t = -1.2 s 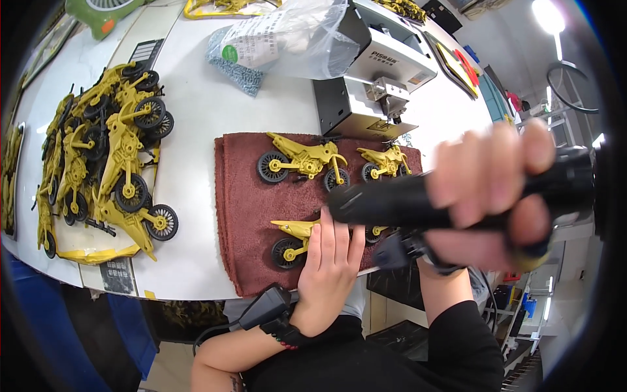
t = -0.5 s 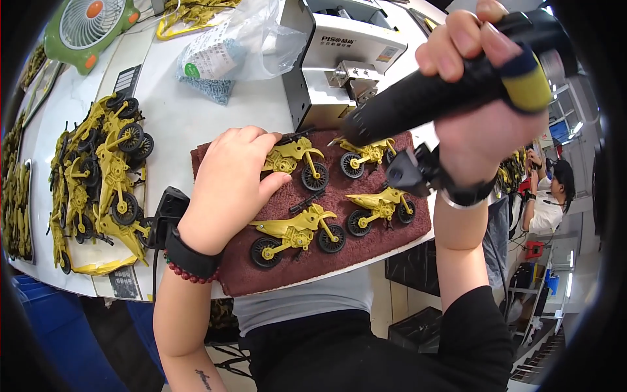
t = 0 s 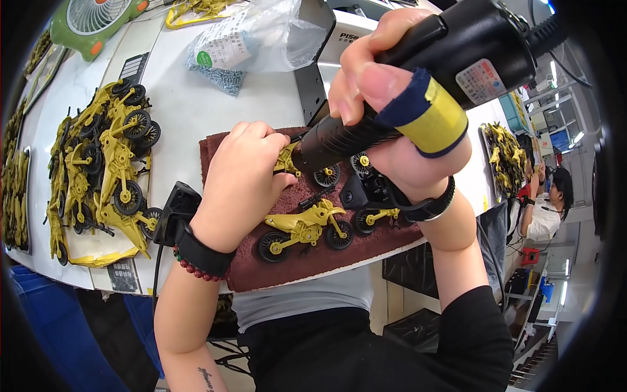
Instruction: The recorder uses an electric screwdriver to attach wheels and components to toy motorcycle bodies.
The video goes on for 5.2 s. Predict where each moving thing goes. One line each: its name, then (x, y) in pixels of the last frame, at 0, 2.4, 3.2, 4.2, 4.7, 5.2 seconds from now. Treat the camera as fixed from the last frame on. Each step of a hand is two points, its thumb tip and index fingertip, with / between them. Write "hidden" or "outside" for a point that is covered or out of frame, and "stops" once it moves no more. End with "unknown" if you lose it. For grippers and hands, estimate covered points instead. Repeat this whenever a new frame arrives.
black electric screwdriver: (416, 86) (418, 83) (474, 73) (438, 145) (496, 104) (468, 92)
left hand: (285, 177)/(283, 149) (291, 181)/(294, 147) (298, 180)/(305, 142) (293, 180)/(308, 144) (293, 171)/(302, 145) (367, 229)/(346, 157)
right hand: (364, 83)/(386, 27) (433, 93)/(421, 31) (507, 39)/(498, 21) (441, 156)/(455, 105) (576, 107)/(562, 63) (532, 70)/(515, 33)

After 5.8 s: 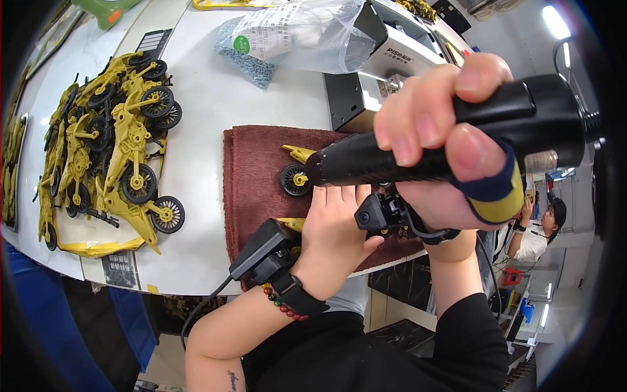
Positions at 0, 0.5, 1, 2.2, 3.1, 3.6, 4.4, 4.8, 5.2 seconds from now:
black electric screwdriver: (446, 140) (440, 151) (512, 120) (419, 83) (481, 220) (451, 228) (446, 228) (448, 225) (449, 223)
yellow toy motorcycle: (306, 165) (306, 165) (306, 165) (306, 165) (288, 173) (246, 176) (338, 164) (219, 199) (354, 175)
yellow toy motorcycle: (294, 227) (294, 227) (294, 227) (294, 227) (309, 230) (295, 236) (375, 216) (281, 278) (391, 218)
yellow toy motorcycle: (396, 163) (396, 163) (396, 163) (396, 163) (396, 163) (396, 163) (396, 163) (396, 163) (376, 174)
yellow toy motorcycle: (399, 216) (399, 216) (399, 216) (399, 216) (399, 216) (399, 216) (399, 220) (321, 265) (402, 222)
left hand: (379, 238)/(374, 186) (378, 229)/(368, 161) (376, 235)/(364, 163) (376, 235)/(365, 168) (317, 261)/(333, 198) (319, 256)/(323, 204) (378, 232)/(400, 188) (310, 296)/(308, 236) (384, 235)/(391, 199)
right hand: (457, 136)/(454, 64) (402, 190)/(422, 105) (578, 117)/(571, 91) (416, 31)/(384, 6) (516, 222)/(518, 214) (479, 229)/(477, 225) (475, 233)/(473, 226) (479, 229)/(475, 225) (479, 228)/(475, 223)

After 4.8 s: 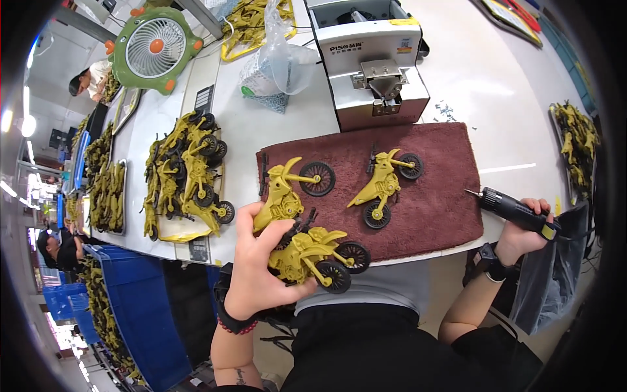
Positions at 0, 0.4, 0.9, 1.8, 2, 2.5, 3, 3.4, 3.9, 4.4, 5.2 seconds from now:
yellow toy motorcycle: (280, 201) (404, 169) (297, 259) hidden hidden hidden hidden hidden hidden hidden hidden
yellow toy motorcycle: (300, 259) (427, 207) (330, 291) hidden hidden hidden hidden hidden hidden hidden hidden
yellow toy motorcycle: (384, 183) (393, 164) (302, 249) hidden hidden hidden hidden hidden hidden hidden hidden
yellow toy motorcycle: (318, 249) (430, 212) (332, 282) hidden hidden hidden hidden hidden hidden hidden hidden
yellow toy motorcycle: hidden hidden hidden hidden hidden (130, 217) (162, 185) (140, 204) (339, 184) (298, 188) (417, 153)
yellow toy motorcycle: hidden hidden hidden hidden hidden hidden hidden (146, 192) (351, 156) (340, 165) (340, 165)
yellow toy motorcycle: hidden hidden hidden hidden hidden hidden hidden (153, 210) (352, 207) (348, 202) (348, 202)
left hand: (313, 275)/(300, 223) (415, 227)/(412, 187) (322, 307)/(298, 282) (159, 218)/(137, 199) (153, 185)/(131, 174) (138, 226)/(138, 224) (183, 199)/(154, 176) (160, 211)/(131, 194) (334, 218)/(339, 147) (308, 205)/(326, 152) (200, 181)/(179, 163)

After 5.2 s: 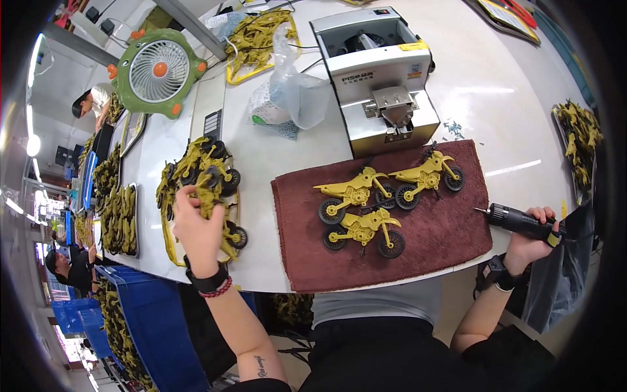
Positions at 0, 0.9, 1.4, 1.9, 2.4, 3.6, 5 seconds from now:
black electric screwdriver: (522, 223) (520, 226) (523, 225) (531, 237) (545, 217) (458, 59) (408, 154)
yellow toy motorcycle: (362, 228) (362, 228) (366, 230) (372, 236) stops
yellow toy motorcycle: (207, 194) (447, 233) stops
left hand: (215, 208)/(193, 191) (397, 267)/(419, 234) (373, 266)/(376, 226) (372, 264)/(370, 222) (341, 223)/(348, 199) (347, 209)/(343, 177) (357, 209)/(358, 182)
right hand: (556, 224)/(552, 216) (555, 227)/(551, 218) (557, 223)/(553, 215) (559, 241)/(565, 226) (569, 223)/(573, 208) (490, 20)/outside (426, 182)/(468, 126)

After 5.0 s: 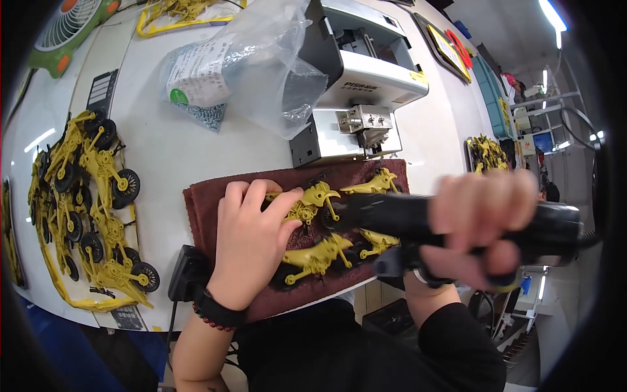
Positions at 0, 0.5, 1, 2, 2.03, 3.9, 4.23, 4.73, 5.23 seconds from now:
black electric screwdriver: (460, 221) (483, 178) (424, 204) (461, 238) (459, 238) (383, 281) (506, 219) (476, 205) (373, 162)
left hand: (294, 225)/(300, 195) (293, 224)/(300, 190) (296, 224)/(303, 190) (290, 221)/(295, 193) (292, 221)/(296, 193) (363, 242)/(339, 199) (358, 258)/(331, 195) (359, 257)/(333, 194) (358, 265)/(339, 210)
right hand: (507, 267)/(523, 225) (519, 201)/(531, 161) (410, 221)/(446, 186) (480, 272)/(504, 225) (472, 277)/(496, 231) (313, 323)/(346, 284) (560, 258)/(570, 228) (512, 227)/(525, 180) (267, 204)/(302, 143)

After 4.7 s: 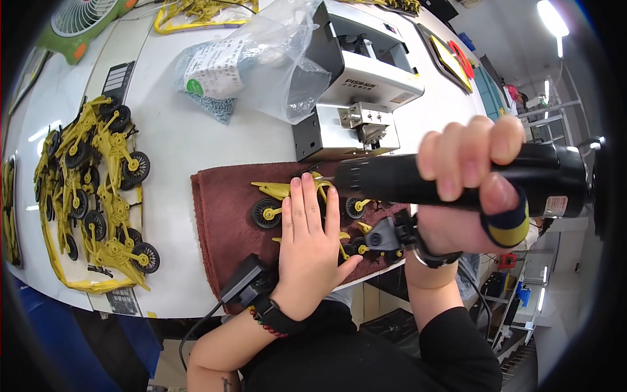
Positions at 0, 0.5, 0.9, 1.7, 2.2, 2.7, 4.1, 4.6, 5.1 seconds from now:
black electric screwdriver: (460, 179) (360, 135) (469, 151) (477, 198) (479, 192) (488, 138) (482, 148) (472, 202) (476, 204)
left hand: (356, 255)/(331, 190) (355, 263)/(337, 208) (350, 256)/(327, 191) (359, 205)/(364, 182) (354, 204)/(360, 182) (354, 205)/(355, 188) (352, 205)/(362, 187) (350, 204)/(363, 185) (349, 201)/(362, 182)
right hand: (496, 196)/(506, 155) (267, 174)/(300, 120) (497, 146)/(494, 100) (480, 198)/(488, 181) (468, 200)/(474, 177) (502, 130)/(489, 94) (496, 145)/(497, 120) (484, 201)/(490, 186) (468, 207)/(477, 187)

